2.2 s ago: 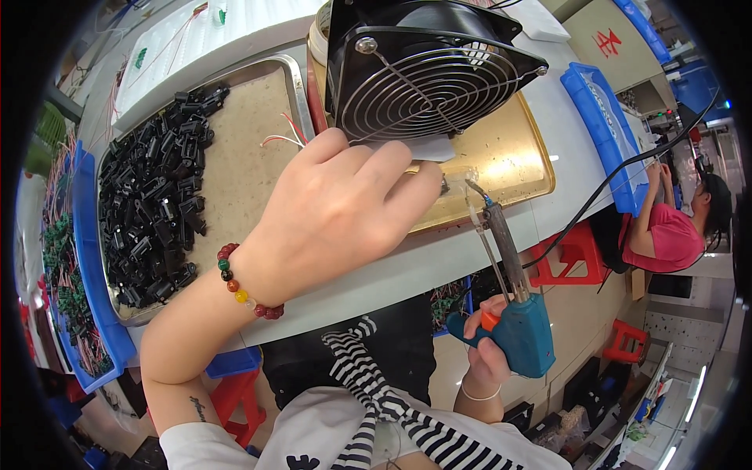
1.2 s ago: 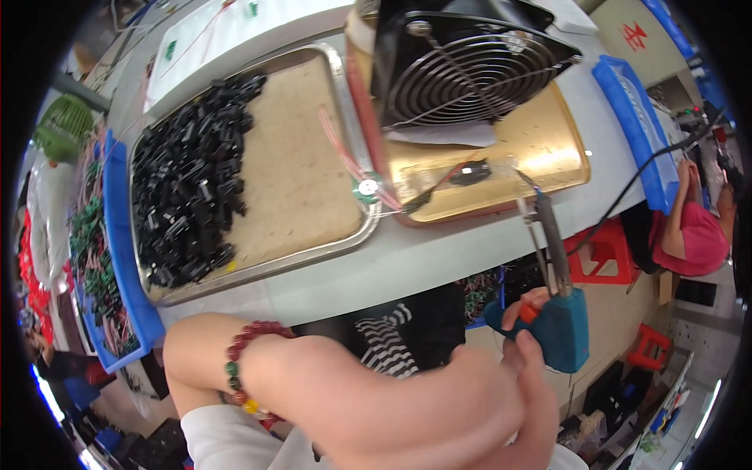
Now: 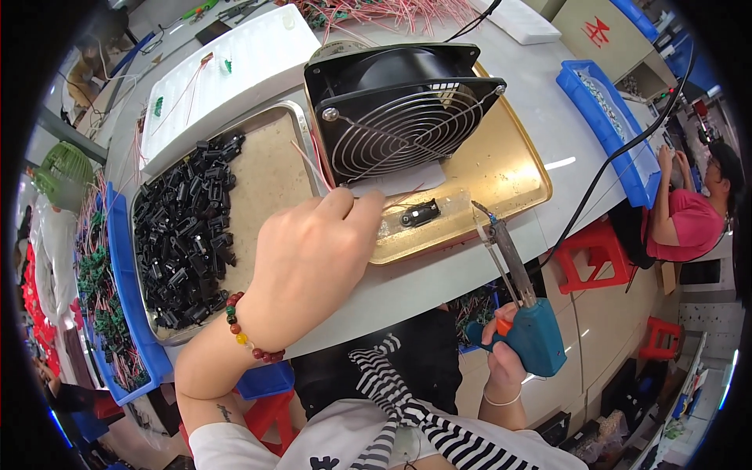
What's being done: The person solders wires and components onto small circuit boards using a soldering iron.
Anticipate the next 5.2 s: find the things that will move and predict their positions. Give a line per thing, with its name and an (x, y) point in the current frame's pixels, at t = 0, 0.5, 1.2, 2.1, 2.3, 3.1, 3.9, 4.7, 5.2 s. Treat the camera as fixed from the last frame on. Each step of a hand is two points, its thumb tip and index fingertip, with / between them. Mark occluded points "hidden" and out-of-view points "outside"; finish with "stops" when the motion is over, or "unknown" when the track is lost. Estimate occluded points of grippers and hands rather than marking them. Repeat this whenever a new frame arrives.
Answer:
teal soldering gun: (531, 315) (529, 314) (534, 316) (531, 317) (517, 321) (514, 323) (513, 323) (531, 322) (527, 321)
green circuit board with wires: (324, 181) (314, 190) (304, 188) (287, 180) (283, 178) (283, 179) (284, 183) (283, 186) (280, 201)
left hand: (364, 225)/(366, 210) (382, 219)/(383, 208) (388, 227)/(384, 216) (377, 230)/(389, 211) (378, 226)/(385, 210) (377, 231)/(382, 214) stops
right hand: (496, 348)/(504, 308) (492, 346)/(504, 307) (499, 349)/(507, 307) (493, 349)/(505, 309) (485, 345)/(491, 321) (480, 345)/(487, 338) (479, 342)/(486, 335) (492, 355)/(510, 310) (490, 350)/(504, 310)

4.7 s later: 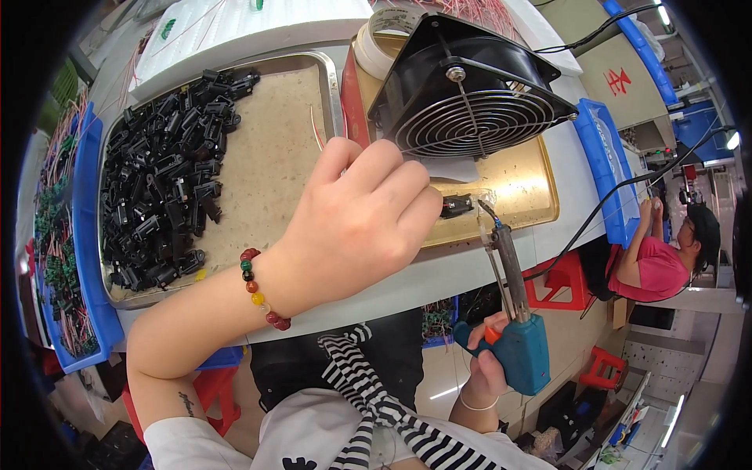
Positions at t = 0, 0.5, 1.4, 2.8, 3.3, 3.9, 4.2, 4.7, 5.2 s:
teal soldering gun: (521, 330) (516, 329) (527, 323) (539, 320) (538, 320) (536, 334) stops
green circuit board with wires: (318, 137) (325, 154) (348, 214) hidden hidden hidden hidden hidden hidden
black plastic battery holder: (456, 206) (456, 206) (476, 225) hidden hidden hidden hidden hidden hidden
black plastic battery holder: hidden hidden hidden hidden hidden hidden (282, 193) (283, 218) (299, 207)
right hand: (481, 357)/(499, 316) (478, 353)/(494, 315) (494, 348)/(507, 311) (504, 340)/(517, 305) (502, 339)/(517, 305) (501, 348)/(517, 320) (498, 343)/(511, 312) (497, 343)/(512, 314) (503, 344)/(518, 314)

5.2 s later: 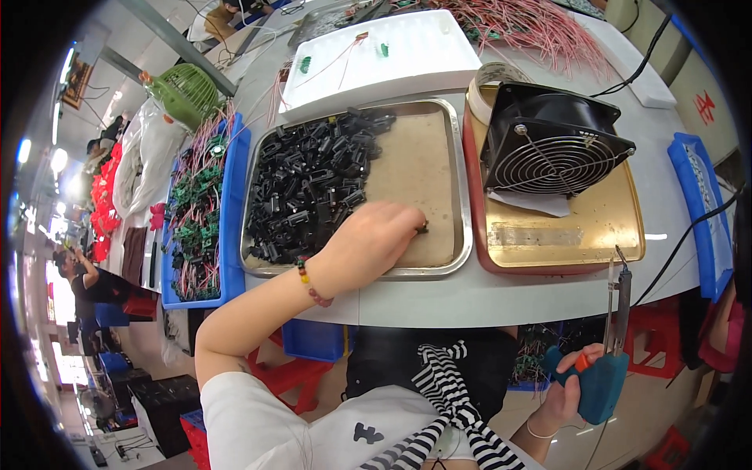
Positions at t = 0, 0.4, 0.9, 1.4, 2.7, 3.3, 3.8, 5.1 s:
black plastic battery holder: (421, 227) (497, 226) (512, 232) (511, 230) (505, 232) stops
black plastic battery holder: hidden hidden hidden hidden (354, 196) (391, 208) (554, 238) (541, 235)
green circuit board with wires: (361, 36) (361, 36) (361, 36) (361, 36) (361, 36) (361, 36) (361, 36) (371, 49)
left hand: (411, 236)/(417, 223) (471, 231)/(476, 215) (490, 241)/(494, 229) (488, 239)/(492, 229) (356, 204)/(347, 192) (388, 215)/(389, 204) (529, 248)/(539, 235) (367, 54)/(371, 45)

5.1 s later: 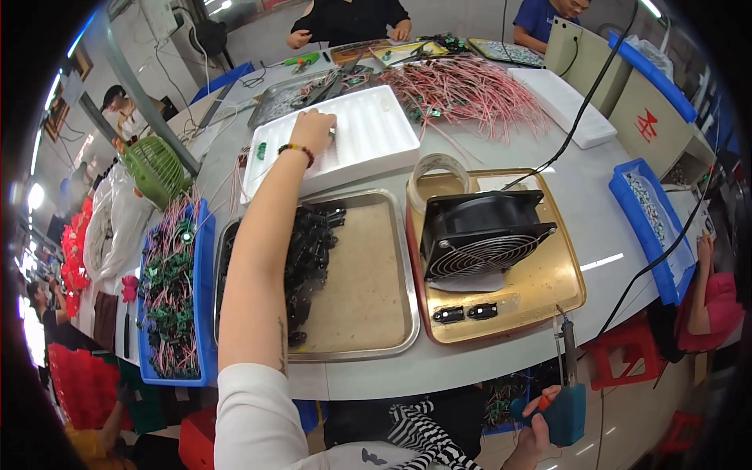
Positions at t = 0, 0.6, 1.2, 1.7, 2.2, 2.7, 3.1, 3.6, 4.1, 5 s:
teal soldering gun: (568, 398) (564, 396) (565, 389) (562, 396) (566, 394) (545, 396) (556, 395) (553, 394) (550, 396) (530, 406)
green circuit board with wires: (330, 132) (319, 132) (290, 135) (399, 308) (386, 299) (376, 296) (411, 318) (414, 302) (414, 304) (417, 308)
left hand: (326, 137)/(330, 127) (327, 133)/(329, 127) (306, 149)/(300, 134) (358, 311)/(375, 296) (397, 319)/(389, 288) (394, 315)/(371, 302) (425, 332)/(420, 333) (430, 314)/(430, 312) (426, 316)/(427, 314) (438, 306)/(432, 303)
right hand: (536, 418)/(553, 390) (535, 416)/(551, 386) (535, 410)/(548, 383) (532, 416)/(545, 389) (533, 416)/(547, 388) (512, 420)/(531, 385) (522, 417)/(538, 387) (516, 415)/(535, 384) (510, 416)/(530, 385) (493, 422)/(509, 397)

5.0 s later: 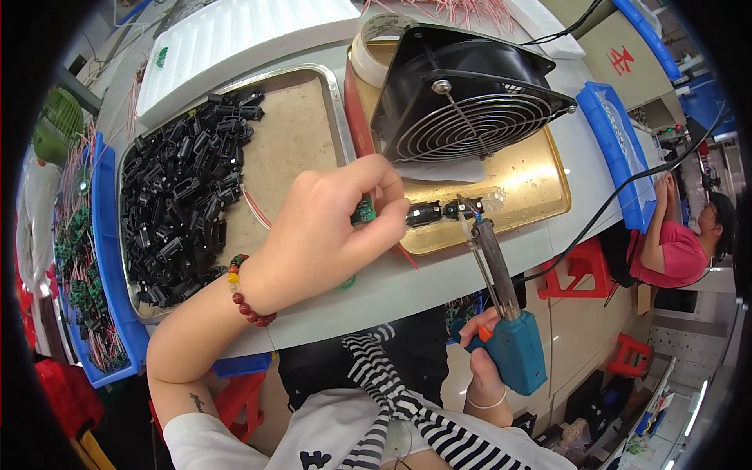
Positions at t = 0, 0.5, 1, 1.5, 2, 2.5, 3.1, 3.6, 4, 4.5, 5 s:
teal soldering gun: (515, 329) (498, 336) (498, 333) (501, 330) (510, 332) (501, 329) (502, 326) (509, 330) (510, 325) (503, 322) (509, 322)
green circuit board with wires: (364, 211) (369, 216) (369, 218) (369, 218) (368, 217) (370, 217) (372, 216) (373, 219) (371, 211) (340, 282) (339, 273)
left hand: (396, 206)/(387, 202) (396, 210)/(388, 204) (394, 211)/(386, 205) (395, 211)/(387, 205) (394, 209)/(386, 204) (394, 208)/(386, 202) (394, 207)/(386, 202) (395, 210)/(387, 204) (394, 204)/(386, 200) (381, 247)/(386, 232) (362, 222)/(380, 208)
right hand: (475, 350)/(486, 318) (458, 351)/(464, 339) (458, 353)/(463, 345) (461, 355)/(463, 345) (467, 359)/(484, 320) (463, 352)/(463, 343) (463, 352)/(468, 333) (463, 361)/(483, 317) (467, 355)/(482, 313) stops

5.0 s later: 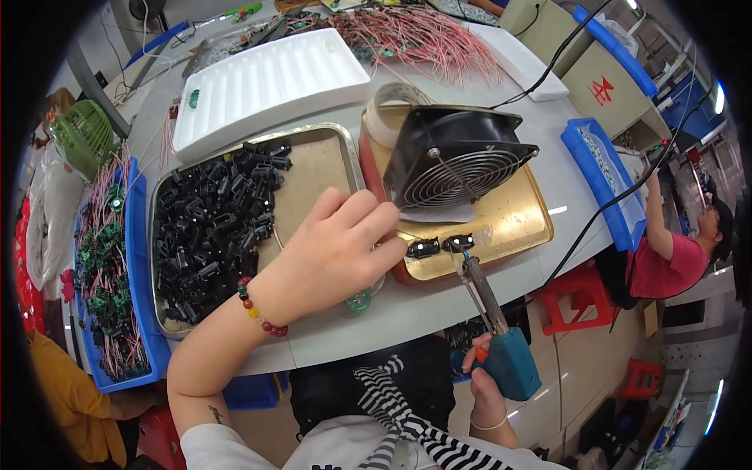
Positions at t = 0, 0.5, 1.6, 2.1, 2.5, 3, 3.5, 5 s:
teal soldering gun: (506, 343) (508, 343) (498, 344) (497, 342) (498, 342) (510, 341) (510, 339) (515, 328)
green circuit board with wires: (360, 298) (360, 303) (365, 304) (364, 306) (365, 306) (366, 306) (365, 305) (378, 278)
right hand: (473, 370)/(483, 338) (475, 372)/(486, 339) (469, 366)/(472, 359) (466, 366)/(471, 359) (468, 367)/(473, 355) (475, 371)/(487, 337) (474, 369)/(490, 331) (487, 359)/(501, 328)

